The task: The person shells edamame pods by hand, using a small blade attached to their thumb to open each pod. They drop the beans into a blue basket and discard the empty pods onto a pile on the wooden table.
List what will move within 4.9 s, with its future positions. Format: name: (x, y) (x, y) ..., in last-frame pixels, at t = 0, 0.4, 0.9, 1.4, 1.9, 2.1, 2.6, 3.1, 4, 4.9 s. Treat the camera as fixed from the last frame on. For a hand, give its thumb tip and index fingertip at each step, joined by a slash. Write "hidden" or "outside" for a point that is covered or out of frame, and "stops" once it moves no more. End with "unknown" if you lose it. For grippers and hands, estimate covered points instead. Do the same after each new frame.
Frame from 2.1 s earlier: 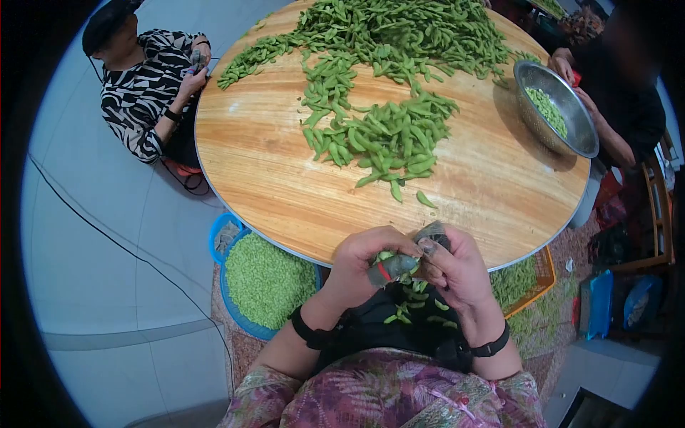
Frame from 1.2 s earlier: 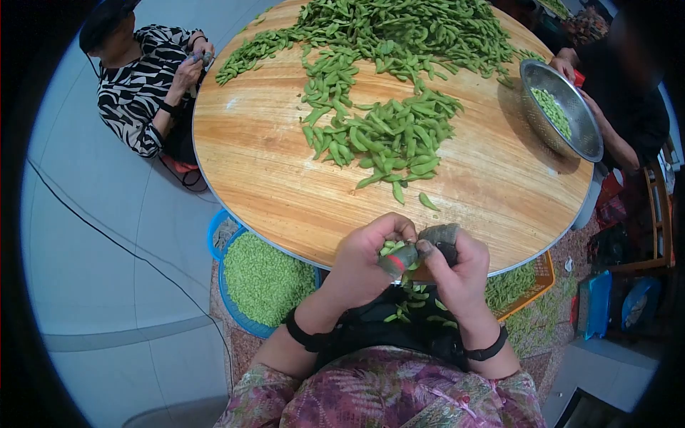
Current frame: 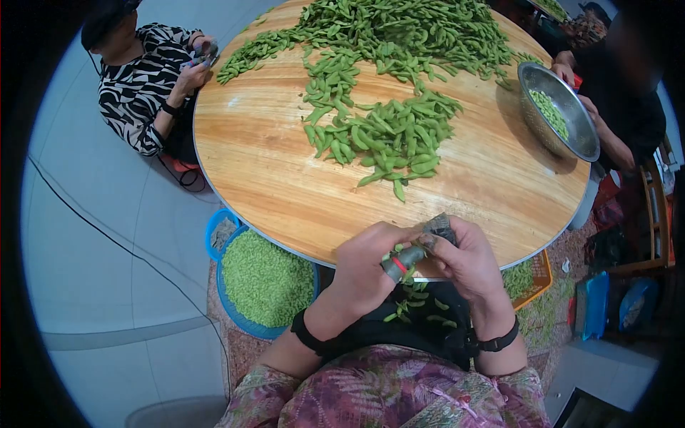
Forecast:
small black-handled blade: (439, 227) (421, 242) (427, 225) (432, 214) (437, 204) (424, 199) (427, 223) (419, 241) (416, 235) (413, 224)
green edamame pod: (413, 246) (402, 235) (406, 225) (393, 253) hidden hidden hidden hidden hidden hidden
green edamame pod: (399, 189) (399, 189) (399, 189) (398, 190) (409, 202) (410, 202) (398, 225) (398, 232) (397, 228) (403, 271)
handful of shelled edamame beans: hidden hidden (379, 231) (377, 237) (375, 242) (369, 240) (367, 236) (373, 244) (364, 229) (348, 220)
left hand: (410, 250)/(414, 231) (394, 243)/(394, 232) (412, 236)/(404, 226) (384, 248)/(393, 236) (398, 239)/(400, 215) (394, 240)/(393, 217) (397, 239)/(395, 229) (396, 243)/(390, 245) (390, 238)/(395, 226) (378, 230)/(377, 214)
right hand: (426, 238)/(426, 245) (422, 249)/(405, 259) (418, 236)/(411, 245) (405, 202)/(420, 202) (426, 213)/(436, 215) (420, 216)/(434, 206) (429, 231)/(416, 235) (419, 247)/(407, 257) (415, 238)/(405, 248) (411, 244)/(408, 236)

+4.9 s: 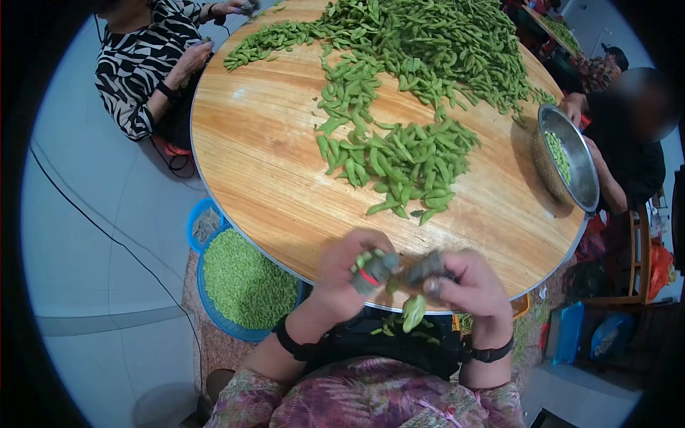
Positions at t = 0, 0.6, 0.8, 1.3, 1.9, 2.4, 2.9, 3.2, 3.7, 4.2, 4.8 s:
small black-handled blade: (428, 266) (458, 243) (456, 249) (450, 257) (450, 270) (443, 281) (451, 260) (454, 266) (466, 259) (444, 275) (448, 265)
green edamame pod: hidden (438, 258) (436, 267) (431, 265) (432, 274) (429, 290) (428, 261) (428, 260) hidden hidden hidden
green edamame pod: hidden (432, 245) (432, 245) (432, 245) (432, 245) (432, 245) (432, 245) (436, 246) (442, 247) (425, 269) (424, 258)
handful of shelled edamame beans: (366, 258) (400, 269) (410, 272) hidden hidden hidden (399, 260) (398, 259) (397, 262) (395, 267) (407, 263)
left hand: (396, 272)/(397, 256) (430, 274)/(443, 243) (434, 280)/(445, 253) (421, 259)/(429, 248) (429, 269)/(435, 257) (420, 288)/(425, 279) (419, 270)/(421, 253) (416, 270)/(424, 256) (423, 273)/(435, 260) (421, 271)/(425, 266) (429, 275)/(433, 260)
right hand: (425, 287)/(421, 277) (445, 257)/(442, 252) (445, 263)/(438, 260) (441, 271)/(434, 264) (458, 268)/(441, 273) (443, 282)/(428, 287) (442, 269)/(433, 272) (443, 280)/(442, 269) (456, 267)/(448, 268) (450, 281)/(433, 292) (442, 275)/(434, 279)

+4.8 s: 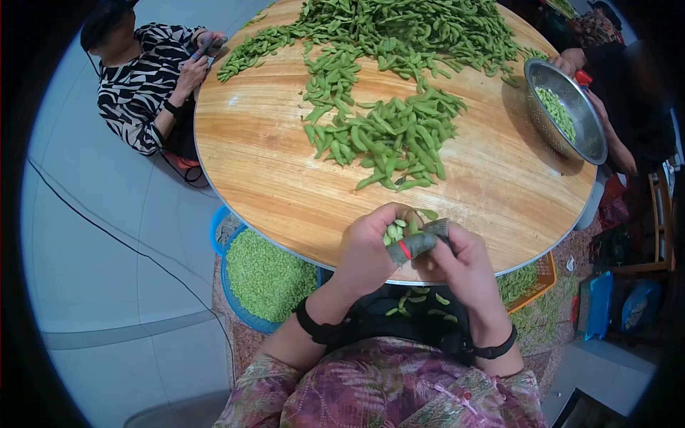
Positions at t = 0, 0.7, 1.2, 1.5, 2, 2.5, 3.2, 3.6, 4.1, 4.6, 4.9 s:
small black-handled blade: (437, 229) (440, 223) (426, 202) (429, 194) (431, 238) (443, 244) (428, 259) (430, 244) (424, 231) (457, 227) (437, 229)
green edamame pod: hidden hidden (409, 187) (409, 193) (401, 235) (420, 235) (411, 245) (411, 238) hidden hidden hidden
green edamame pod: hidden hidden hidden hidden hidden hidden hidden hidden hidden (437, 225) (417, 218)
handful of shelled edamame beans: (394, 231) (284, 250) (230, 258) hidden hidden hidden hidden hidden hidden hidden hidden
left hand: (419, 241)/(420, 226) (412, 260)/(430, 232) (226, 251)/(223, 239) (246, 269)/(244, 261) (404, 250)/(411, 238) (426, 251)/(429, 239) (418, 268)/(419, 257) (406, 259)/(406, 242) (395, 269)/(413, 207) (415, 234)/(426, 203) (412, 219)/(416, 210)
right hand: (431, 240)/(424, 245) (435, 235)/(431, 236) (417, 230)/(423, 215) (428, 203)/(437, 199) (428, 252)/(419, 259) (441, 252)/(430, 264) (427, 263)/(414, 273) (417, 259)/(413, 263) (418, 248)/(429, 243) (441, 242)/(437, 244) (439, 233)/(429, 249)

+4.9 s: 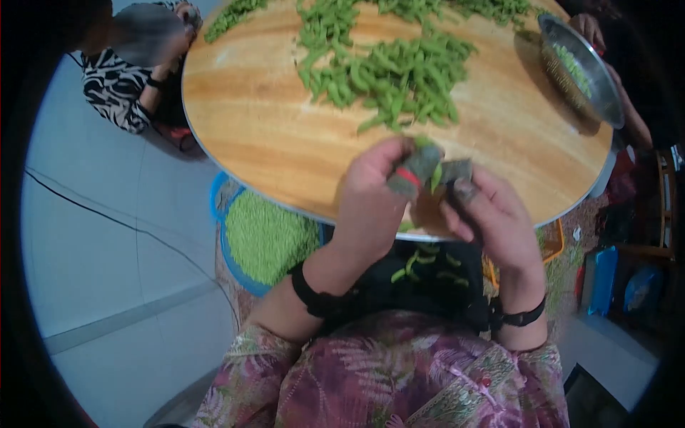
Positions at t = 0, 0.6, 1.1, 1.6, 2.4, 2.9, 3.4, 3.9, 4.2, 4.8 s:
small black-handled blade: (456, 173) (441, 175) (435, 166) (421, 109) (467, 169) (451, 193) (452, 194) (467, 145) (474, 162) (454, 198)
green edamame pod: (430, 160) (418, 154) (401, 156) (437, 235) hidden hidden hidden hidden hidden hidden
green edamame pod: hidden hidden hidden (409, 121) (451, 173) (438, 204) (437, 204) (402, 192) hidden hidden
green edamame pod: hidden hidden hidden hidden (445, 136) (445, 136) (445, 136) (444, 135) (443, 158) (425, 189)
left hand: (423, 162)/(428, 153) (421, 174)/(426, 173) (412, 182)/(411, 167) (409, 238)/(432, 226) (439, 183)/(447, 152) (424, 189)/(423, 180) (426, 197)/(431, 191) (399, 196)/(410, 166) (431, 233)/(442, 189) (426, 197)/(433, 189)
right hand: (459, 177)/(446, 198) (437, 182)/(426, 201) (432, 172)/(420, 183) (432, 124)/(432, 111) (463, 175)/(444, 172) (457, 196)/(440, 213) (446, 204)/(436, 213) (453, 146)/(461, 144) (461, 168)/(465, 161) (460, 207)/(428, 188)

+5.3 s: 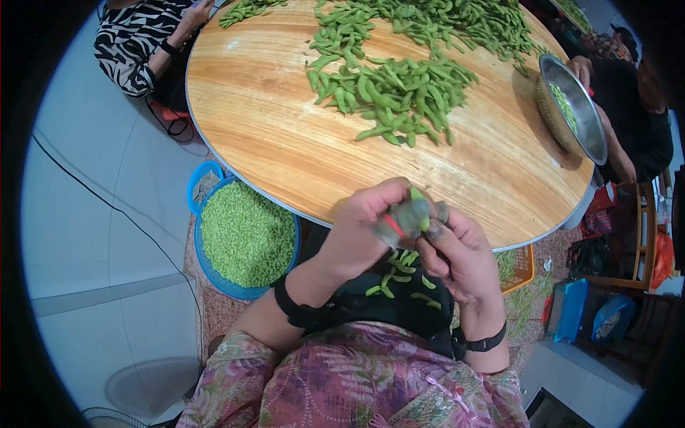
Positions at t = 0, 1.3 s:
small black-handled blade: (440, 213) (465, 145)
left hand: (422, 219)/(427, 218) (380, 165)/(390, 156)
right hand: (433, 224)/(417, 231) (451, 150)/(464, 154)

